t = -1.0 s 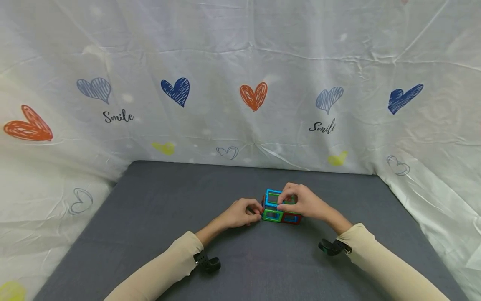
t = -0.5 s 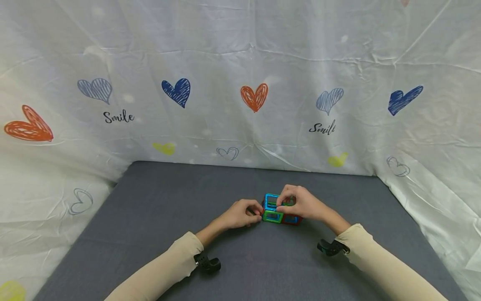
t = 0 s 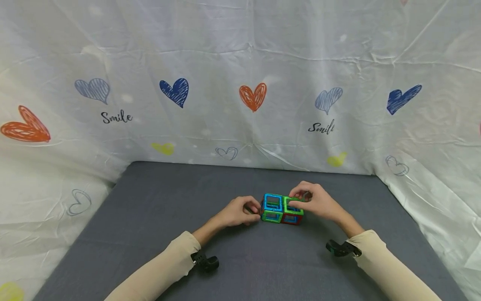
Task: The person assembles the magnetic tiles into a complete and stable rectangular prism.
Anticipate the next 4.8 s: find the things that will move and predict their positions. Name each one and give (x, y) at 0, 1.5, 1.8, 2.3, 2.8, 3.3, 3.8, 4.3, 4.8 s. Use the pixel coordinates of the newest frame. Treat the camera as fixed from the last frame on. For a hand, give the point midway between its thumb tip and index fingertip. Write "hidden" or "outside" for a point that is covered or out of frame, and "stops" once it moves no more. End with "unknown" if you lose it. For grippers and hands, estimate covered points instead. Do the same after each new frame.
left hand: (258, 214) (265, 202) stops
right hand: (289, 202) (300, 206) stops

